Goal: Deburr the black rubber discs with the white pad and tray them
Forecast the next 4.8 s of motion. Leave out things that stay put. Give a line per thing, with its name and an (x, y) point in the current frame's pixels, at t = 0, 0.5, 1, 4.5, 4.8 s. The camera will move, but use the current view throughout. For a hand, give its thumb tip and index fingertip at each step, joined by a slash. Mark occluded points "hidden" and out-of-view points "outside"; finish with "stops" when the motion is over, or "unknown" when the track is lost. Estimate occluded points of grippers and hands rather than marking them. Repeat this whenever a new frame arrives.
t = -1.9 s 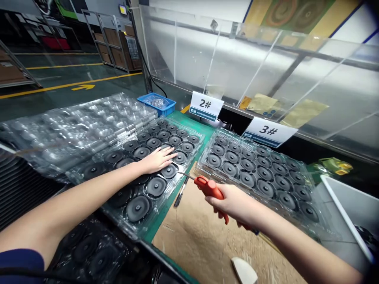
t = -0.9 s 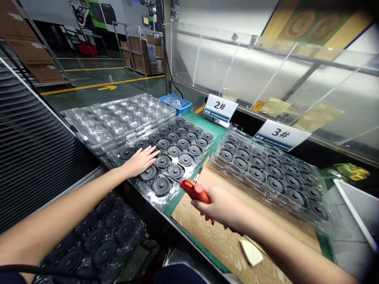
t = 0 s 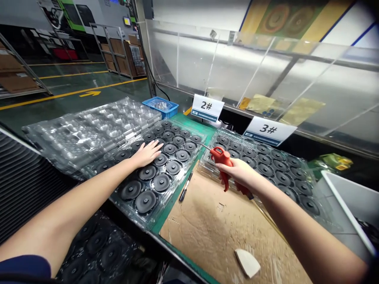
red air blow gun: (222, 160) (225, 157) (199, 189) hidden hidden
left hand: (161, 155)/(163, 145) (163, 152)/(165, 142) (119, 148)/(120, 138) (82, 155)/(78, 158) (80, 149)/(75, 156)
right hand: (217, 165)/(218, 169) (219, 164)/(222, 171) (195, 199)/(195, 201) (134, 233)/(118, 247) (81, 188)/(71, 183)

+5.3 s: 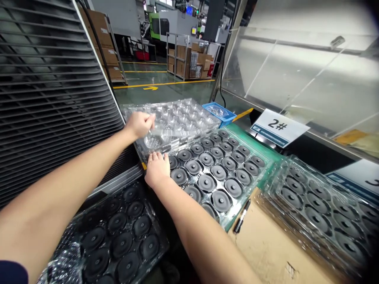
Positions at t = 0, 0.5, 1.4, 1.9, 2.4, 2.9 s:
empty clear plastic tray: (173, 121) (199, 99) (229, 181) stops
left hand: (156, 117)/(153, 129) (168, 116)/(159, 118) (230, 244)/(220, 245) (227, 243)/(223, 223) unknown
right hand: (145, 170)/(150, 155) (141, 225)/(138, 200) outside outside outside outside

